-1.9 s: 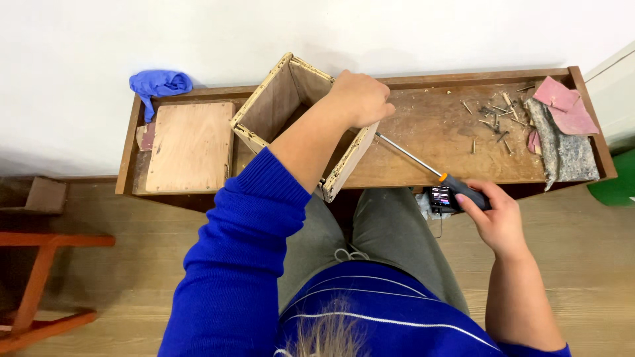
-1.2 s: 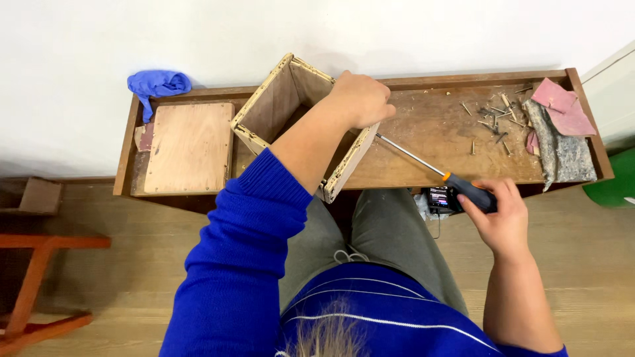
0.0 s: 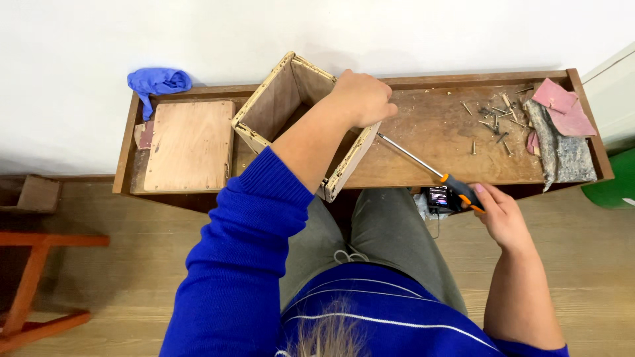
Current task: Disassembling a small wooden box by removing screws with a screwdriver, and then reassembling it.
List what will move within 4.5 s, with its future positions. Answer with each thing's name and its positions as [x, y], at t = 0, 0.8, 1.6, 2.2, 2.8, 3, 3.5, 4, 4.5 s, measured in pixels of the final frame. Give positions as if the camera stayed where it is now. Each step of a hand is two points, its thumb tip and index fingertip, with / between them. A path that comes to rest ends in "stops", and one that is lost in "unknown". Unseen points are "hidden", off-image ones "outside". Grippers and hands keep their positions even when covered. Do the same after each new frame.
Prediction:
black and orange screwdriver: [440, 177] [440, 174] [444, 171] [441, 174] [437, 150] stops
right hand: [477, 186]/[462, 194] [478, 187]/[468, 183] [469, 199]/[476, 181] [470, 196]/[469, 187] [397, 146]/[399, 138] [379, 132]/[383, 140] [377, 136]/[379, 139] [378, 140]/[380, 135] [381, 140]/[383, 139]

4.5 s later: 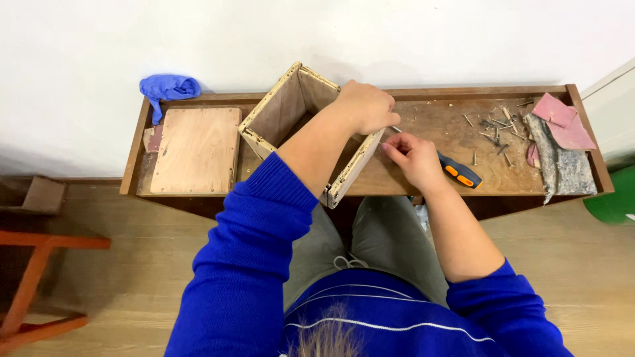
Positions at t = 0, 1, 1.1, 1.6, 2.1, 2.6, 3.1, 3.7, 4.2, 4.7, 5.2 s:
black and orange screwdriver: [443, 161] [443, 161] [434, 143] [459, 162] [452, 174] [454, 160] [439, 180] [439, 180] [439, 181] [436, 185] [436, 187]
small metal screw: [382, 144] [443, 132] [439, 132] [420, 131] stops
right hand: [385, 148]/[387, 147] [447, 137]/[454, 131] [438, 145]/[448, 137] [476, 186]/[478, 172] [468, 191]/[469, 178] [473, 178]/[475, 167] [462, 197]/[462, 189] [463, 196]/[460, 190] [463, 197]/[459, 192] stops

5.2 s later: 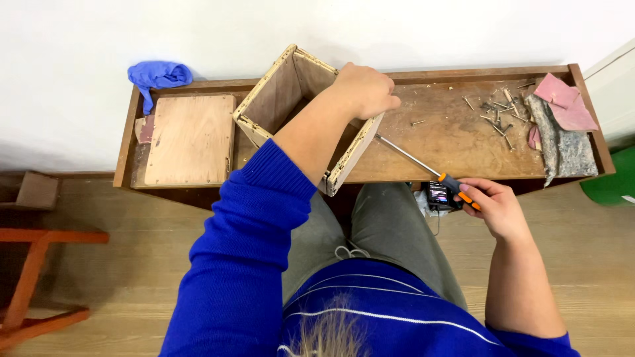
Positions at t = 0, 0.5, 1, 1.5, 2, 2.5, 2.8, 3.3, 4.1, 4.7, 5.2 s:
black and orange screwdriver: [438, 176] [436, 174] [441, 168] [443, 165] [444, 163] [446, 162] [447, 163] [446, 162] [449, 161] [457, 154] [438, 118]
right hand: [462, 186]/[455, 183] [460, 186]/[453, 182] [463, 189]/[462, 179] [467, 193]/[469, 181] [468, 192]/[469, 181] [470, 192]/[471, 181] [470, 191]/[471, 180] [470, 191]/[471, 180] [479, 190]/[485, 178] [485, 182]/[493, 165] [395, 139]/[399, 132]

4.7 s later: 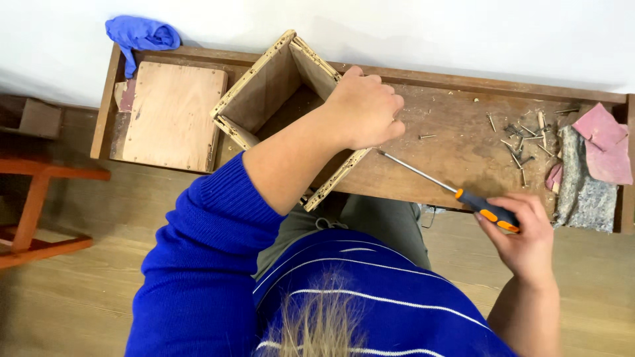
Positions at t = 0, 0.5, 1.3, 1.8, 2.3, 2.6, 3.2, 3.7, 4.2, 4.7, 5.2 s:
open plywood box: [293, 119] [295, 118] [298, 117] [299, 114] [325, 108] [315, 115] [313, 122] stops
black and orange screwdriver: [453, 191] [435, 154] stops
small metal screw: [378, 151] [378, 151] hidden hidden [414, 84] [383, 50] hidden hidden hidden hidden hidden
left hand: [401, 123]/[381, 121] [401, 122]/[382, 120] [401, 121]/[389, 114] [397, 140]/[371, 111] [337, 118]/[316, 125] [280, 100]/[288, 91] [279, 107]/[288, 92] [272, 107]/[290, 98] [272, 107]/[291, 98] [285, 107]/[291, 89] [274, 108]/[293, 99]
right hand: [479, 215]/[493, 201] [394, 153]/[400, 146] [379, 147]/[391, 146] [382, 146]/[388, 147] [414, 87]/[420, 85] [397, 57]/[400, 49] [387, 41]/[393, 39] [400, 39]/[401, 51] [389, 38]/[404, 48] [388, 41]/[399, 51] [384, 44]/[409, 45]

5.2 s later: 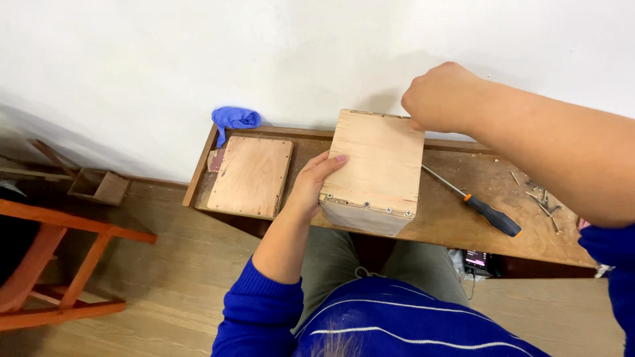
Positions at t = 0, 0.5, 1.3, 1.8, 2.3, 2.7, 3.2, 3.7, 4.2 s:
small metal screw: hidden hidden hidden hidden hidden hidden [418, 119] [415, 106] hidden
right hand: [421, 117]/[439, 117] [422, 115]/[437, 119] [420, 116]/[424, 120] [426, 112]/[427, 118] [415, 123]/[439, 120] [411, 118]/[424, 113] [429, 114]/[425, 123] [430, 102]/[425, 106] [518, 189]/[525, 186]

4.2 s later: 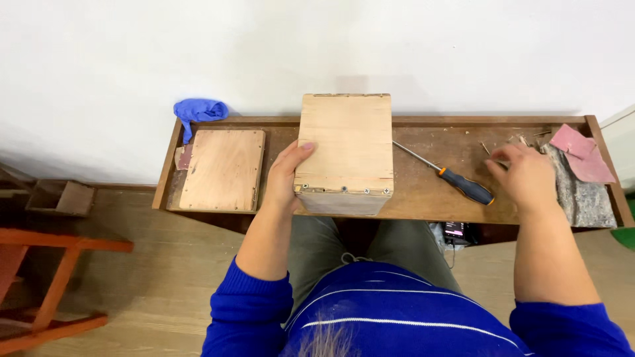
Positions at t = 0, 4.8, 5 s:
black and orange screwdriver: [443, 172] hidden [520, 174]
left hand: [312, 146]/[322, 141] [458, 194]/[470, 185] [356, 207]/[356, 192]

